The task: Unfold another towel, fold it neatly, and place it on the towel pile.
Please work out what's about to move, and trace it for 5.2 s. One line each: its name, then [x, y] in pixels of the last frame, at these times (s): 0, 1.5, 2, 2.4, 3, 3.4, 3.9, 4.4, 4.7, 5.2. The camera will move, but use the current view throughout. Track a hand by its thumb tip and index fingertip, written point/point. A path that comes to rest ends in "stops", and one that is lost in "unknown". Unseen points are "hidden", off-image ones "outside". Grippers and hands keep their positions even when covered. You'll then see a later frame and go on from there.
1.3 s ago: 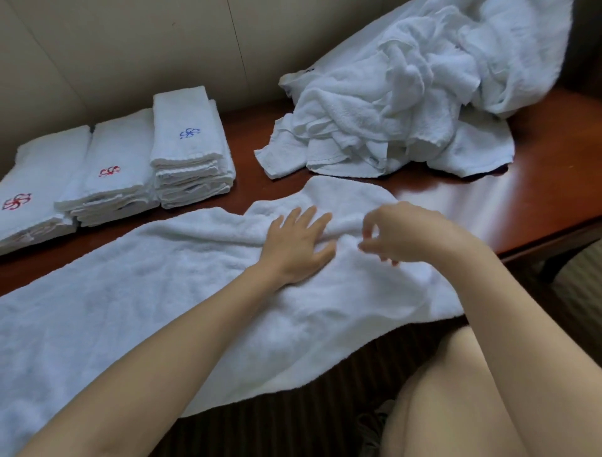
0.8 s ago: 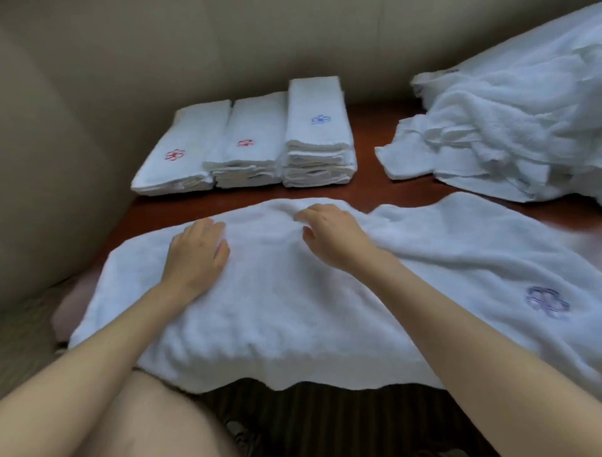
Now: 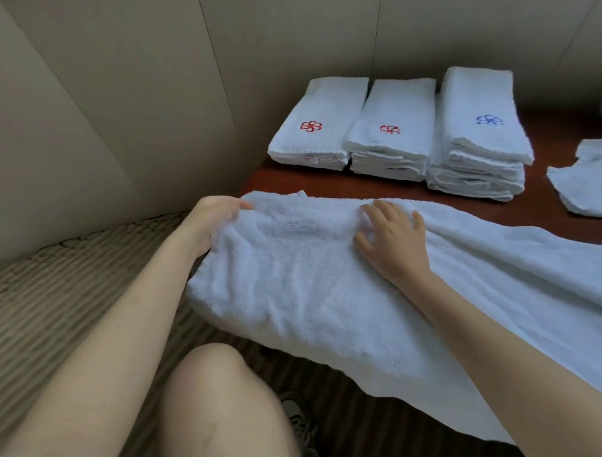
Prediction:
white towel with purple flower: [461, 283] [417, 327] [406, 308] [419, 310] [425, 304] [408, 296] [432, 285] [444, 322] [438, 319] [431, 326]
left hand: [248, 214]/[255, 213] [277, 179]/[267, 156] [490, 241]/[498, 213] [527, 257]/[528, 228] [529, 247]/[532, 217] [443, 241]/[443, 223] [464, 175]/[442, 167] [462, 277]/[452, 263] [494, 285]/[469, 265] [287, 211]/[274, 197]
right hand: [362, 228]/[364, 205] [335, 224]/[336, 213] outside outside outside outside outside outside outside [375, 223]/[371, 207]

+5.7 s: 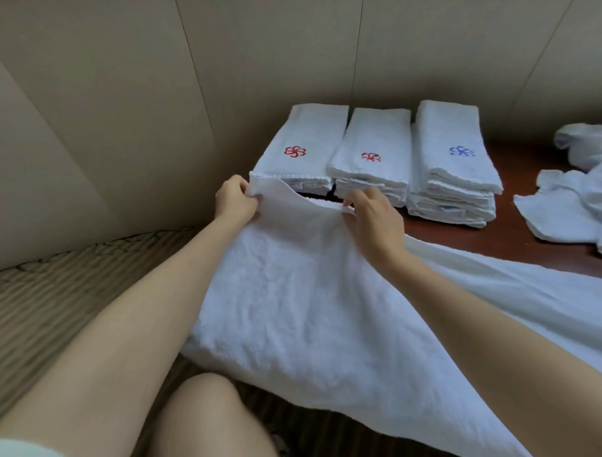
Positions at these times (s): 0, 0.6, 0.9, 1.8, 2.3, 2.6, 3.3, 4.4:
white towel with purple flower: [419, 330] [452, 332] [453, 332] [432, 329] [399, 330] [441, 341] [428, 343] [388, 313]
left hand: [256, 195]/[252, 196] [237, 227]/[221, 208] [208, 245]/[227, 223] [225, 233]/[214, 215] [361, 266]/[372, 235] [417, 306]/[428, 297] [512, 290]/[519, 271] [568, 336]/[573, 301]
right hand: [351, 211]/[352, 203] [315, 280]/[312, 275] [323, 272]/[321, 267] [311, 280]/[311, 271] [413, 311]/[410, 277] [554, 341]/[547, 317] outside outside

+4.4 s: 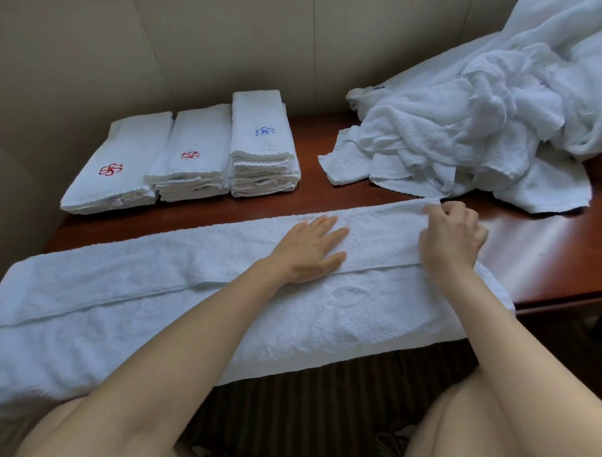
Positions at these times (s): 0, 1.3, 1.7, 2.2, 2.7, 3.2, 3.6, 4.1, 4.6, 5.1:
white towel with purple flower: [221, 287] [237, 272] [247, 285] [230, 300] [229, 304] [229, 298] [238, 274] [257, 248] [262, 259] [266, 258]
left hand: [343, 250]/[348, 224] [30, 241]/[19, 244] [9, 286]/outside [43, 356]/[46, 343] [56, 375]/[67, 333] [71, 346]/[58, 340] outside [26, 250]/[25, 259] [248, 243]/[260, 234] [294, 227]/[275, 232]
right hand: [438, 231]/[431, 215] [103, 268]/[112, 244] [110, 301]/[122, 264] [80, 353]/[88, 343] [83, 346]/[96, 335] [90, 303]/[96, 292] [159, 266]/[158, 252] [173, 230]/[184, 235] [279, 230]/[276, 221] [434, 231]/[417, 230]

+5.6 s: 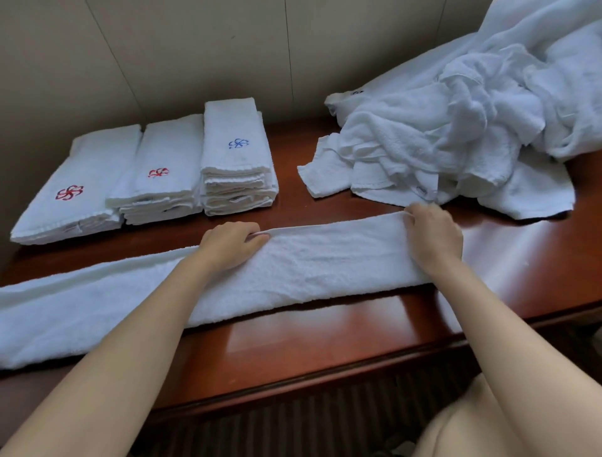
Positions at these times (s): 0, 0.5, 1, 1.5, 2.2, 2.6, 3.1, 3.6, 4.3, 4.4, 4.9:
white towel with purple flower: [235, 285] [219, 283] [206, 285] [178, 285] [208, 280] [230, 275] [280, 232] [345, 253] [342, 254] [349, 251] [190, 131]
left hand: [269, 231]/[252, 246] [221, 240]/[202, 247] outside outside outside outside [223, 173]/[234, 169] [293, 247]/[289, 224] [238, 225]/[241, 228] [226, 195]/[227, 197] [178, 252]/[183, 213]
right hand: [412, 212]/[410, 210] [335, 241]/[324, 233] [76, 292]/[52, 280] [30, 304]/[28, 283] [17, 291]/[28, 273] [53, 235]/[70, 252] [340, 166]/[325, 165] [424, 223]/[427, 200] [265, 287]/[254, 233] [259, 257]/[253, 214] [196, 35]/[165, 9]

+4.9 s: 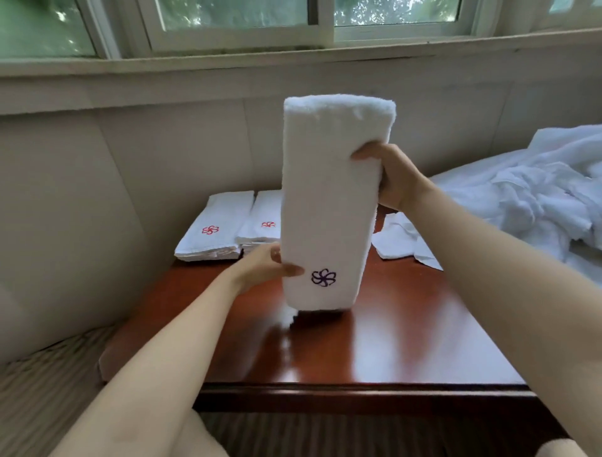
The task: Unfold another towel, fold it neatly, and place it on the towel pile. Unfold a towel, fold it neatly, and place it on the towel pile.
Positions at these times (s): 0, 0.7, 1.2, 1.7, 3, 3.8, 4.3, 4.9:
white towel with purple flower: [331, 203] [349, 228] [330, 168] [321, 201] stops
white towel with red flower: hidden hidden hidden hidden [455, 240] [343, 278] [332, 285] [334, 322]
left hand: [303, 273]/[307, 249] [334, 264]/[335, 251] [317, 188]/[320, 184] [316, 202]/[308, 208] [422, 256]/[424, 253] [266, 285]/[255, 270] [247, 294]/[253, 289] [300, 299]/[314, 288]
right hand: [352, 161]/[339, 150] [361, 167]/[360, 163] [331, 123]/[337, 123] [330, 198]/[334, 195] [420, 264]/[421, 271] [314, 282]/[323, 286] [303, 320]/[309, 296] [369, 270]/[364, 267]

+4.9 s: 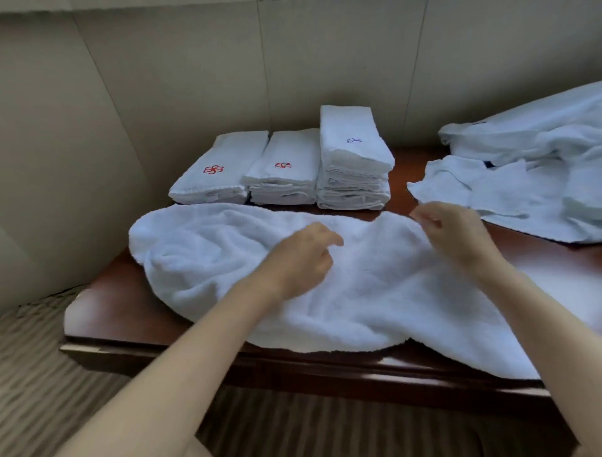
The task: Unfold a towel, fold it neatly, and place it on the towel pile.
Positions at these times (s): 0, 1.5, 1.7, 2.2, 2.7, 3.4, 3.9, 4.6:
white towel with red flower: [362, 283] [389, 272] [379, 252] [342, 279] [287, 264] [265, 270] [282, 269] [325, 276]
left hand: [319, 250]/[338, 238] [275, 282]/[272, 263] [265, 313]/[261, 261] [207, 290]/[206, 280] [186, 212]/[195, 182] [325, 264]/[352, 232] [375, 228]/[368, 243] [403, 230]/[404, 206]
right hand: [414, 217]/[406, 215] [308, 342]/[296, 307] [320, 258]/[321, 249] [316, 289]/[322, 289] [309, 208]/[305, 191] [389, 261]/[380, 251] [440, 282]/[414, 250] [514, 221]/[522, 231]

